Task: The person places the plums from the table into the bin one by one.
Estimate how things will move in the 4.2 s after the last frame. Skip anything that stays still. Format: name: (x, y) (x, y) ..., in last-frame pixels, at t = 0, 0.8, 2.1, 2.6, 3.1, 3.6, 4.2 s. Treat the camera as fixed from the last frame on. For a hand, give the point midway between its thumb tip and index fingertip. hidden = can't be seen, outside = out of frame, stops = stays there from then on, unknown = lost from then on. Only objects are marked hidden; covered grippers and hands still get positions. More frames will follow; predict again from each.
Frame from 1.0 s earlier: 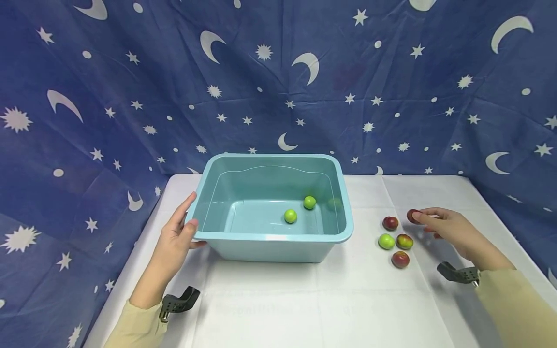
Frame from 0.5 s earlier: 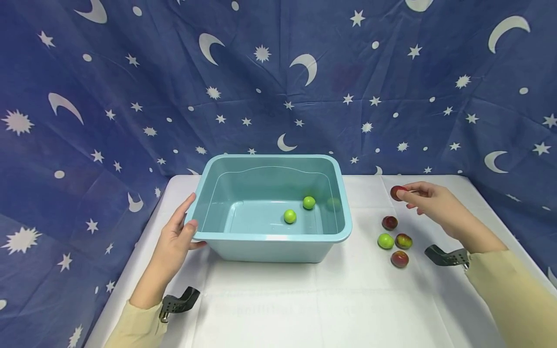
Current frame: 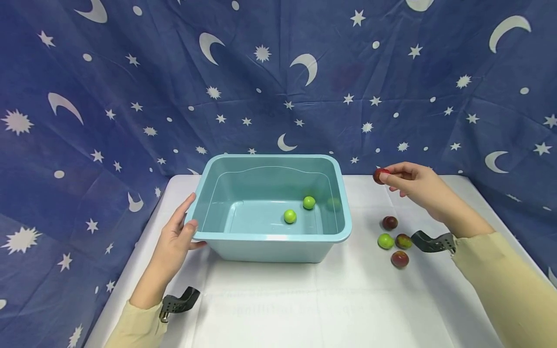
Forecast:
dark red plum: (380, 176) (362, 166) (304, 143) (277, 170) (274, 180) (269, 215) hidden
right hand: (381, 175) (362, 166) (303, 144) (278, 172) (275, 183) (274, 179) (301, 161)

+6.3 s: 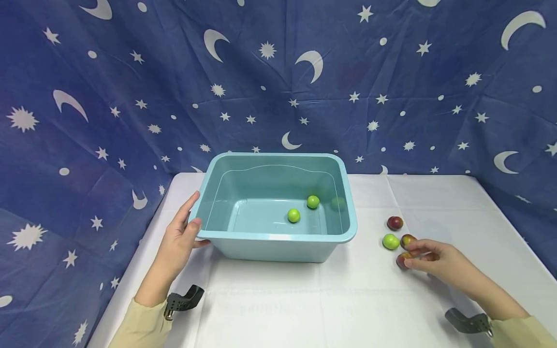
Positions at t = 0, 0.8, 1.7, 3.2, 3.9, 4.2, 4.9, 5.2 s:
red plum with an orange patch: (404, 261) (406, 263) (407, 259) (382, 192) (344, 168) (318, 160) (277, 164) (269, 180)
right hand: (403, 254) (403, 262) (405, 258) (379, 193) (341, 169) (316, 160) (275, 165) (270, 182)

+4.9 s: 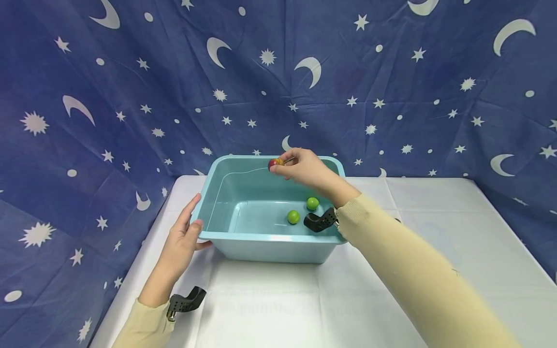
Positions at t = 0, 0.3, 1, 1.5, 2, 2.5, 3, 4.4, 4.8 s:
red plum with an orange patch: (276, 165) (268, 181) (267, 184) (266, 227) stops
right hand: (275, 167) (270, 184) (269, 186) (277, 174) (317, 171) (366, 194) (399, 223) (403, 241) (404, 242)

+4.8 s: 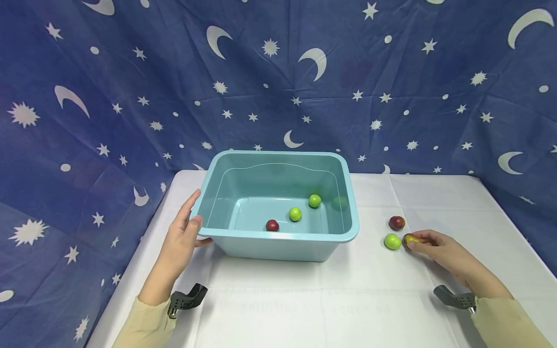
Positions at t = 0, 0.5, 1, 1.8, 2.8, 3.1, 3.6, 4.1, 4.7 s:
yellow-green and red plum: (411, 241) (412, 238) (419, 222) (388, 180) (326, 155) (305, 156) (288, 173) (282, 183) (278, 202)
right hand: (408, 240) (410, 239) (416, 223) (386, 181) (320, 154) (299, 155) (285, 174) (281, 183) (282, 178)

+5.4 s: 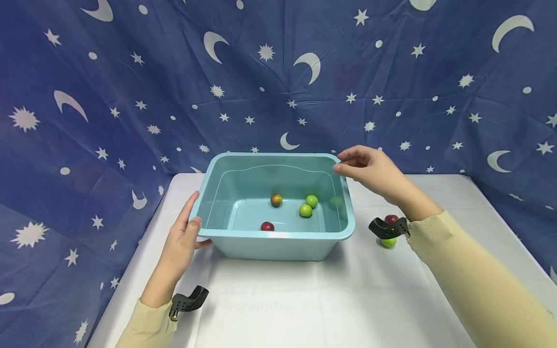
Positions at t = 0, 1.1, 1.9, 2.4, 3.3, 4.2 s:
green plum: (388, 242) (388, 242) (388, 242) (388, 243) (395, 229) (384, 193)
right hand: (334, 165) (383, 226) (382, 241) (383, 243) (390, 228) (378, 193)

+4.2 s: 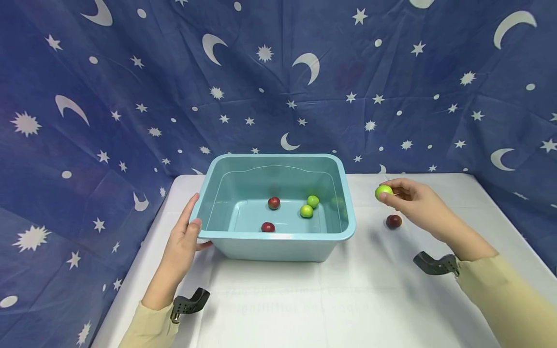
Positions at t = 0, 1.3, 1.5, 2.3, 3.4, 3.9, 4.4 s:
green plum: (384, 193) (314, 172) (298, 171) (273, 186) (273, 186) (298, 202) (298, 202)
right hand: (379, 193) (307, 173) (292, 173) (270, 188) (271, 186) (292, 165) (347, 169)

